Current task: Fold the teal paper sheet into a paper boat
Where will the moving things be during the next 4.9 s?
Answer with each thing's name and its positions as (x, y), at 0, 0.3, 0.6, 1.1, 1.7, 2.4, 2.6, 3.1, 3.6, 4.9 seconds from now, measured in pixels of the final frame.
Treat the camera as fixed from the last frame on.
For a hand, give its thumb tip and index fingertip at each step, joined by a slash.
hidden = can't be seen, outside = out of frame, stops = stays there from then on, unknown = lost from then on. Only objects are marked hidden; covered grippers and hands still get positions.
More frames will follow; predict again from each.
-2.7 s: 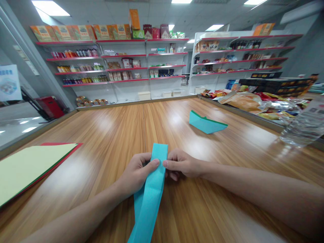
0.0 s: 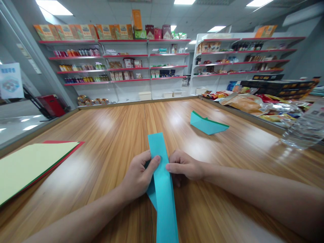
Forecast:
partly folded teal paper sheet: (163, 175) (162, 175) (162, 174) (161, 173) (159, 169) (157, 165) (158, 165) (156, 163) (155, 163) (148, 154)
left hand: (161, 158)/(160, 169) (161, 158)/(159, 169) (161, 157)/(159, 169) (158, 157)/(155, 169) (156, 154)/(154, 165) (154, 153)/(154, 161) (154, 153)/(153, 162) (153, 152)/(153, 160) (152, 151)/(151, 161) (145, 145)/(142, 157)
right hand: (167, 167)/(176, 182) (166, 162)/(176, 181) (166, 163)/(174, 181) (165, 171)/(177, 187) (164, 167)/(175, 183) (164, 168)/(180, 176) (165, 169)/(180, 178) (162, 163)/(177, 175) (161, 165)/(175, 181) (162, 173)/(176, 194)

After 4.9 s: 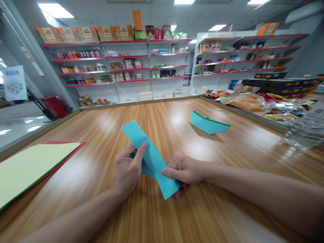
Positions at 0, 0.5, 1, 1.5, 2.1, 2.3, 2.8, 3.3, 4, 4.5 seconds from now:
partly folded teal paper sheet: (149, 155) (143, 149) (137, 148) (145, 150) (157, 165) (157, 169) (160, 176) (160, 180) stops
left hand: (145, 145)/(143, 157) (140, 143)/(140, 150) (133, 139)/(133, 148) (144, 145)/(142, 155) (158, 152)/(146, 145) (159, 150)/(152, 158) (158, 149)/(154, 167) (161, 152)/(157, 172) (162, 155)/(155, 174) (160, 153)/(157, 171)
right hand: (163, 173)/(177, 194) (162, 173)/(177, 188) (173, 194)/(182, 191) (164, 181)/(180, 190) (161, 176)/(177, 189) (159, 176)/(175, 191) (159, 175)/(179, 193) (163, 167)/(180, 189) (167, 149)/(171, 164) (167, 147)/(171, 168)

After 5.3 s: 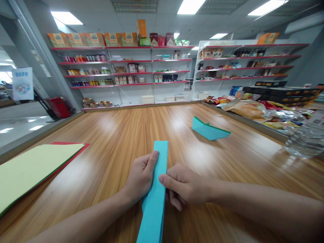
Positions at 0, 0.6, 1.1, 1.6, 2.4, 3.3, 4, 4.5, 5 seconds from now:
partly folded teal paper sheet: (157, 180) (154, 177) (160, 169) (158, 165) (155, 156) (153, 151) (154, 151) (152, 152) (152, 153)
left hand: (158, 153)/(152, 172) (159, 147)/(150, 164) (161, 132)/(156, 150) (156, 131)/(150, 149) (155, 128)/(148, 147) (144, 129)/(149, 142) (145, 129)/(147, 146) stops
right hand: (160, 176)/(176, 206) (155, 177)/(174, 205) (159, 170)/(174, 199) (157, 183)/(174, 212) (158, 172)/(173, 182) (161, 166)/(169, 183) (161, 169)/(173, 179) (160, 172)/(172, 183) (161, 182)/(172, 192)

